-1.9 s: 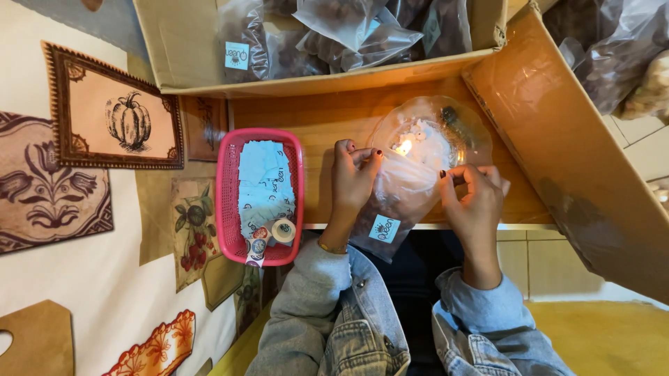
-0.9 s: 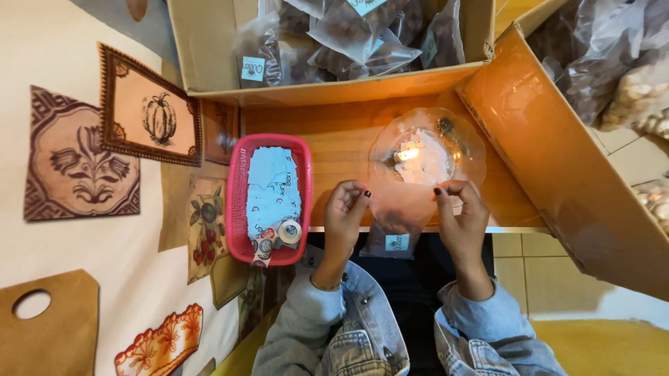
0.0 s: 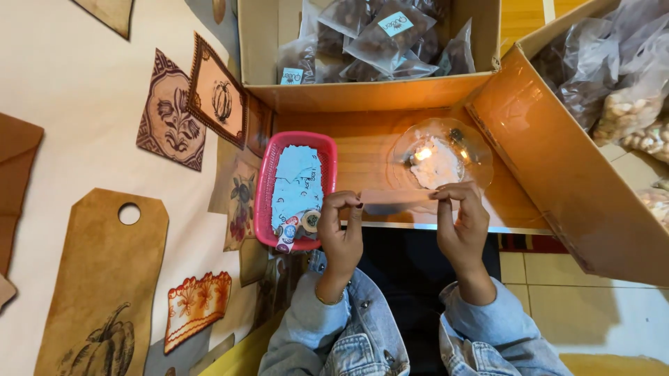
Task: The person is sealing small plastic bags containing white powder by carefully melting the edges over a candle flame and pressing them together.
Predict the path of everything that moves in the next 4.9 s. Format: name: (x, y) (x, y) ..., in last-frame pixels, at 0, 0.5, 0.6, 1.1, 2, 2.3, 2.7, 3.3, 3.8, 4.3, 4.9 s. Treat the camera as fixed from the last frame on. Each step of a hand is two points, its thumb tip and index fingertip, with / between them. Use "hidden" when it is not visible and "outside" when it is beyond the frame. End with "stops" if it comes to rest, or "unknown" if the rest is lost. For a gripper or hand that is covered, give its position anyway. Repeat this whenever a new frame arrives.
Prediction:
clear plastic bag with dark contents and blue label: (397, 211) (397, 205) (397, 201) (397, 203) (395, 206) (394, 206) (395, 206) (400, 211) (409, 207) (408, 210) (418, 217)
left hand: (356, 200)/(356, 202) (361, 197)/(366, 192) (362, 196)/(364, 190) (367, 202)/(371, 198) (363, 201)/(364, 196) (363, 202)/(364, 200) (365, 203)/(368, 204) (382, 208)/(383, 191) (399, 211)/(399, 191) (402, 208)/(405, 209) (398, 218)/(399, 226)
right hand: (442, 192)/(436, 198) (436, 192)/(426, 199) (439, 193)/(428, 199) (442, 190)/(431, 195) (424, 201)/(427, 196) (419, 206)/(426, 197) (425, 201)/(426, 202) (427, 201)/(432, 197) (429, 203)/(435, 191) (415, 211)/(413, 207) (453, 209)/(458, 215)

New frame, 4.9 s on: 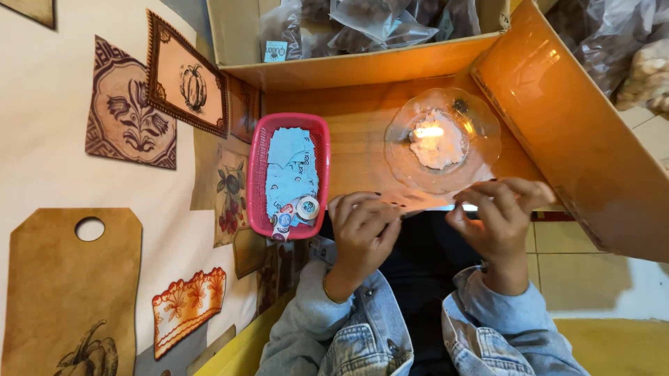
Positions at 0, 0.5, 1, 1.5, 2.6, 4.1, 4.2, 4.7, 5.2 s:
clear plastic bag with dark contents and blue label: (418, 205) (408, 203) (406, 204) (406, 205) (407, 207) (417, 206) (414, 207) (395, 209) (410, 204)
left hand: (396, 208)/(397, 217) (396, 208)/(401, 216) (388, 206)/(389, 215) (399, 211)/(399, 211) (398, 219)/(401, 218) (403, 209)/(403, 207) (400, 212)/(399, 211) (357, 223)/(355, 224) (397, 213)/(394, 214)
right hand: (457, 194)/(462, 201) (420, 209)/(419, 209) (493, 183)/(488, 185) (418, 206)/(417, 207) (416, 209)/(416, 212) (433, 200)/(430, 208) (431, 201)/(429, 208) (423, 205)/(425, 211) (436, 205)/(436, 207)

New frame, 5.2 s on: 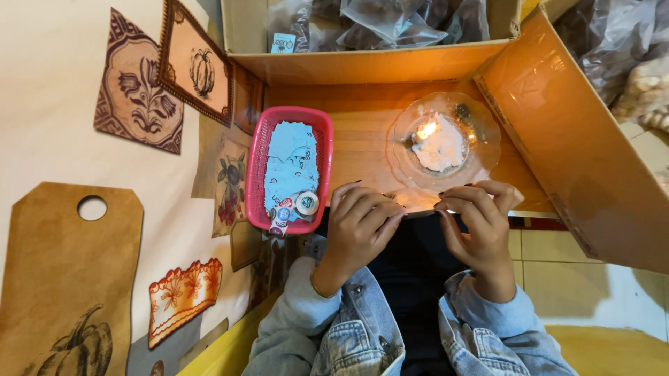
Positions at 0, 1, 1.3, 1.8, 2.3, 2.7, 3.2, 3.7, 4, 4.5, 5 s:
left hand: (403, 210)/(400, 212) (397, 211)/(394, 217) (406, 215)/(406, 211) (402, 215)/(402, 216) (357, 220)/(353, 217) (389, 202)/(392, 198) (389, 200)/(390, 195) (402, 204)/(403, 196) (393, 202)/(399, 194) (420, 202)/(422, 194) (420, 203)/(425, 200)
right hand: (441, 205)/(441, 206) (434, 209)/(434, 205) (424, 208)/(422, 208) (428, 208)/(427, 211) (432, 205)/(430, 208) (453, 197)/(448, 195) (432, 208)/(434, 193) (439, 197)/(436, 193) (444, 197)/(446, 188) (445, 195)/(447, 187) (431, 198)/(431, 199)

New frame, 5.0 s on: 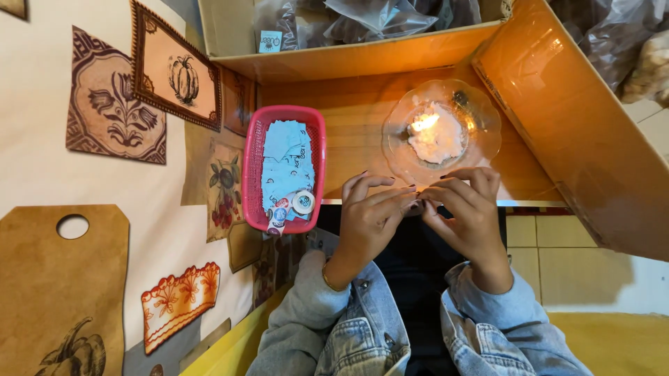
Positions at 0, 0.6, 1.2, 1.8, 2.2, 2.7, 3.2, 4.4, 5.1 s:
left hand: (412, 201)/(417, 198) (411, 203)/(416, 198) (404, 201)/(412, 200) (415, 205)/(419, 200) (415, 203)/(415, 202) (410, 207)/(410, 209) (400, 215)/(401, 216) (376, 221)/(374, 221) (400, 208)/(397, 179)
right hand: (423, 195)/(423, 197) (448, 194)/(448, 191) (466, 185)/(467, 184) (430, 195)/(427, 199) (431, 197)/(430, 200) (433, 200)/(429, 204) (430, 205)/(426, 210) (436, 205)/(433, 208) (443, 191)/(441, 193)

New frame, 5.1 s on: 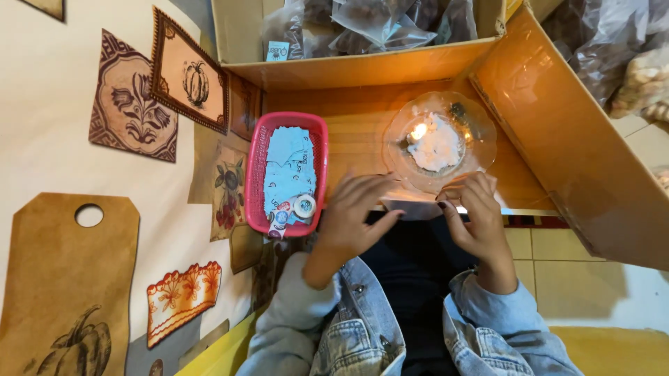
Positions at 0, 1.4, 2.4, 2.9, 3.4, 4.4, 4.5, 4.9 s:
clear plastic bag with dark contents and blue label: (412, 205) (413, 200) (420, 184) (413, 188) (429, 180) (418, 181) (417, 182) (411, 187)
left hand: (402, 213)/(398, 185) (393, 168)/(397, 164) (388, 150)/(393, 144) (381, 156)/(384, 150) (399, 146)/(403, 142) (388, 152)/(391, 146) (386, 154)/(389, 148) (379, 158)/(383, 152)
right hand: (442, 198)/(440, 199) (436, 160)/(435, 174) (438, 147)/(431, 154) (428, 151)/(423, 155) (446, 139)/(439, 142) (434, 145)/(427, 149) (431, 144)/(426, 150) (427, 149)/(422, 155)

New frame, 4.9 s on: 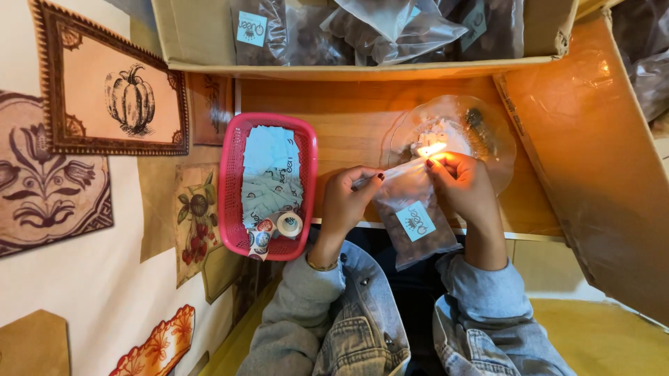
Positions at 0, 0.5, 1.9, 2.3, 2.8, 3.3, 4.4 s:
clear plastic bag with dark contents and blue label: (414, 214) (421, 210) (415, 258) (428, 315) (426, 323) (429, 325) (423, 313)
left hand: (380, 180)/(385, 172) (388, 175)/(392, 167) (393, 252)/(392, 256) (397, 307)/(404, 314) (398, 315)/(401, 317) (402, 321)/(406, 322) (403, 321)/(407, 326)
right hand: (435, 167)/(430, 173) (440, 163)/(437, 173) (463, 228)/(465, 214) (490, 296)/(473, 257) (467, 316)/(536, 255) (444, 309)/(538, 264) (438, 292)/(451, 294)

